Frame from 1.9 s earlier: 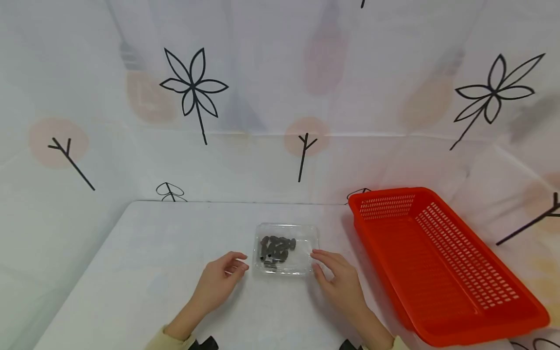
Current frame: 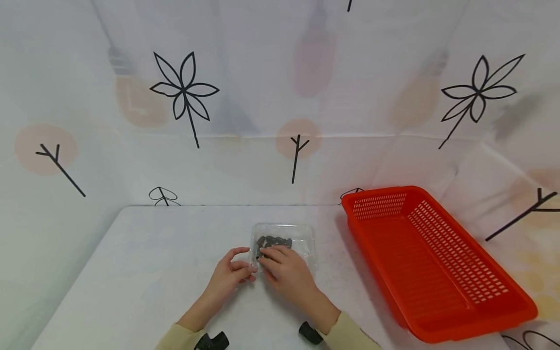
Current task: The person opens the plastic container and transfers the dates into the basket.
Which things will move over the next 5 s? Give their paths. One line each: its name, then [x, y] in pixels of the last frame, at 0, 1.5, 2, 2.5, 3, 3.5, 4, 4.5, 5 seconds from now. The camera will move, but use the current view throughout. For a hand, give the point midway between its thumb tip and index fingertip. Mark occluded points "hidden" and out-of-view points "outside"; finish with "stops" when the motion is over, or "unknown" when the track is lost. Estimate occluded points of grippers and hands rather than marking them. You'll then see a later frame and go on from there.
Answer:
right hand: [268, 266] [271, 263] [272, 258] [273, 257] [274, 255] [274, 244] [285, 249] [304, 251] [311, 240]

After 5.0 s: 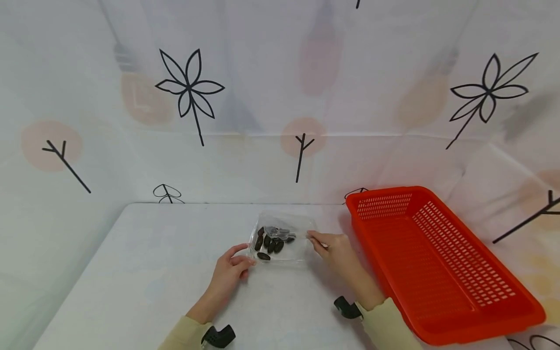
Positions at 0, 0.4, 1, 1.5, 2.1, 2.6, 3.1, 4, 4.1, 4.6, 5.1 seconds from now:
right hand: [315, 240] [317, 237] [323, 222] [331, 215] [327, 220] [319, 223] [308, 220] [291, 230] [289, 231] [278, 240] [272, 247]

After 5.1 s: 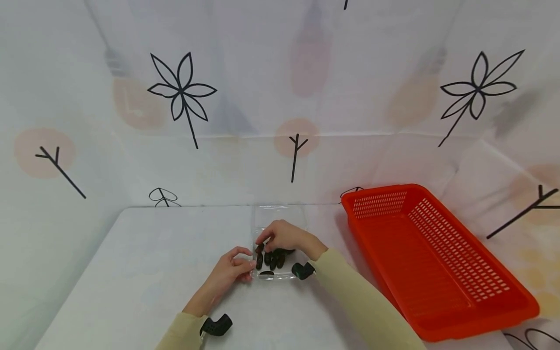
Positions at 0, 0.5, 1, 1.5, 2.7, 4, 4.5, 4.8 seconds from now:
dark brown date: [260, 248] [263, 257] [264, 259] [264, 254] [329, 213] [372, 241] stops
right hand: [269, 249] [271, 259] [272, 260] [272, 256] [335, 213] [391, 223] [390, 213] [380, 209]

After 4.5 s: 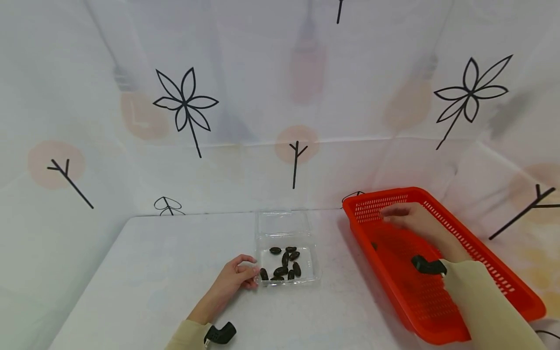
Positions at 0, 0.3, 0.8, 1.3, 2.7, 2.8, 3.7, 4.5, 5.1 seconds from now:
dark brown date: [291, 249] [291, 249] [291, 249] [291, 249] [291, 249] [291, 249] [293, 264] [292, 267] [290, 257]
right hand: [391, 216] [381, 212] [353, 212] [326, 221] [298, 250] [298, 252] [301, 265] [302, 270] [301, 260]

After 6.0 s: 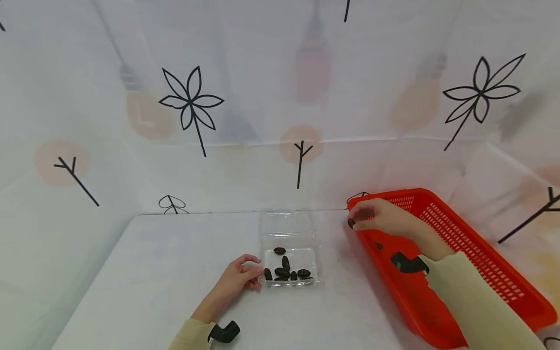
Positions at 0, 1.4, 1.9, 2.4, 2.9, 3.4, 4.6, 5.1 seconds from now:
dark brown date: [351, 223] [413, 299] stops
dark brown date: [279, 251] [279, 251] [279, 251] [279, 251] [279, 251] [279, 251] [283, 261] [287, 253]
right hand: [360, 225] [394, 226] [362, 222] [316, 232] [296, 246] [288, 252] [292, 265] [295, 255]

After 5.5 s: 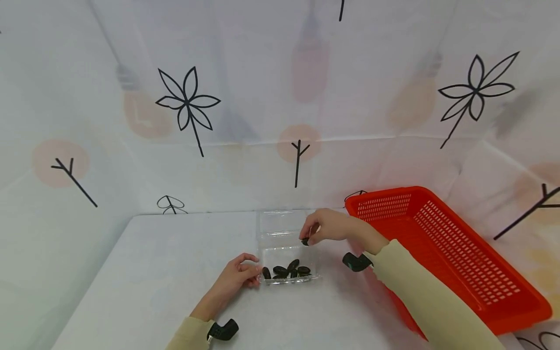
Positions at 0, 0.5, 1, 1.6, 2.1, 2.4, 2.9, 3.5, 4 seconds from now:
dark brown date: [305, 241] [355, 226] [388, 236] [393, 246] hidden hidden hidden hidden hidden
right hand: [312, 243] [363, 227] [397, 237] [401, 246] [400, 235] [391, 227] [373, 222] [339, 235] [318, 249]

